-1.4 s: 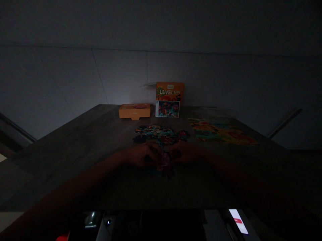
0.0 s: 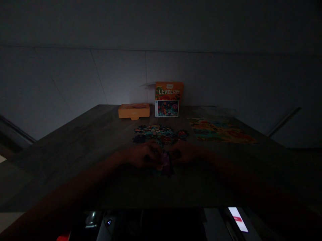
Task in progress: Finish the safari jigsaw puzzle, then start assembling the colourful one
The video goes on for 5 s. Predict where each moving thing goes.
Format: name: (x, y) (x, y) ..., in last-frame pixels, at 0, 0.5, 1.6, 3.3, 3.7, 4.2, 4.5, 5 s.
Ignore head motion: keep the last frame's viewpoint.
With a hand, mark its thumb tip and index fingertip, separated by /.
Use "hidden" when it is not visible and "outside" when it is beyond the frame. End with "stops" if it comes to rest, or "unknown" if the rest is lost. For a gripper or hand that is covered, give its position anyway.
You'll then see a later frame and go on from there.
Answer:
left hand: (158, 168)/(161, 169) (155, 160)/(161, 158) (147, 175)/(160, 154) (153, 176)/(160, 172) (155, 171)/(159, 171) (154, 169)/(154, 169) stops
right hand: (172, 166)/(176, 161) (173, 165)/(172, 161) (170, 178)/(161, 167) (166, 174)/(160, 172) (166, 174)/(164, 172) (165, 170)/(168, 170) (165, 169)/(166, 169) (168, 154)/(173, 156)

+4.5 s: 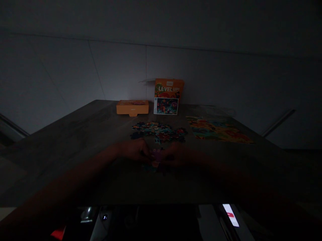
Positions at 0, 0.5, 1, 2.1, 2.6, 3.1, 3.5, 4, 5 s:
turquoise patterned jigsaw piece: hidden hidden hidden hidden (160, 136) (160, 136) (159, 136) (158, 136) (137, 127)
left hand: (152, 165)/(151, 168) (151, 165)/(151, 167) (153, 164)/(152, 167) (155, 154)/(160, 147) (155, 151)/(157, 146) (153, 139)/(153, 137) (153, 139)/(153, 138) (152, 140)/(150, 140) (136, 129)/(135, 128)
right hand: (163, 166)/(163, 166) (165, 151)/(170, 153) (166, 138)/(166, 134) (163, 143)/(164, 136) (163, 143)/(165, 137) (160, 144)/(165, 140) (160, 145)/(165, 140) (161, 143)/(162, 138) (164, 142)/(162, 136)

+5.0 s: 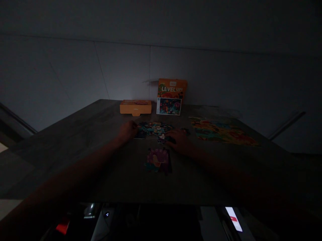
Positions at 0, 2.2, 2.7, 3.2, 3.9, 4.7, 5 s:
right hand: (166, 142)/(164, 137) (171, 136)/(171, 136) (171, 137)/(171, 137) (169, 138)/(170, 131) (165, 136)/(166, 131) (167, 135)/(167, 132) (167, 135)/(167, 132)

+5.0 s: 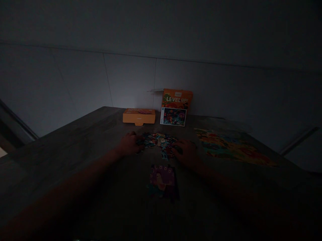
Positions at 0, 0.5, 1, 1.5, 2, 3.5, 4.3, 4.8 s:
left hand: (144, 146)/(144, 139) (134, 141)/(140, 139) unknown
right hand: (172, 149)/(172, 145) (172, 149)/(172, 145) (172, 149)/(172, 145) (164, 160)/(165, 141) (165, 162)/(164, 150) (169, 152)/(169, 145) (165, 163)/(164, 147) (165, 164)/(163, 148)

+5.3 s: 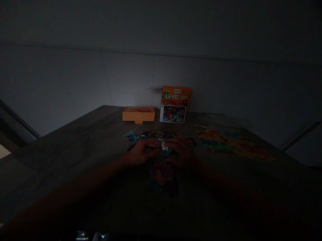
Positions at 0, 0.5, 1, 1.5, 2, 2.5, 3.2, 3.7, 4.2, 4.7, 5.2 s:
purple, teal and white jigsaw piece: (164, 147) (154, 139) hidden hidden hidden hidden hidden hidden hidden hidden hidden
dark red jigsaw piece: hidden hidden hidden hidden hidden hidden (148, 142) (159, 149) (162, 153) (162, 155) (163, 156)
left hand: (160, 150)/(160, 149) (150, 138)/(153, 138) (151, 145)/(153, 139) (156, 159)/(166, 150) (160, 165)/(170, 155) (157, 153)/(163, 147) (153, 144)/(155, 139) (156, 161)/(167, 148) (158, 166)/(169, 154) (158, 167)/(170, 157) (158, 167)/(172, 158)
right hand: (165, 160)/(164, 145) (169, 149)/(165, 148) (169, 148)/(171, 143) (167, 149)/(168, 141) (165, 163)/(161, 145) (166, 155)/(164, 139) (172, 148)/(176, 137) (170, 149)/(167, 138) (171, 157)/(166, 142) (170, 155)/(167, 141) (169, 153)/(162, 145)

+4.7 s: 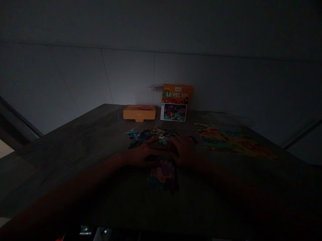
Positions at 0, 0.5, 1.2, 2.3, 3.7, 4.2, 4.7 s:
left hand: (159, 165)/(171, 155) (159, 165)/(173, 156) (157, 147)/(161, 145) (158, 151)/(160, 150) (154, 145)/(159, 142) (159, 160)/(168, 147) (158, 155)/(168, 143)
right hand: (171, 153)/(168, 140) (170, 151)/(163, 143) (166, 154)/(164, 141) (164, 160)/(167, 149) (170, 149)/(172, 141) (166, 151)/(173, 143) (165, 154)/(168, 138)

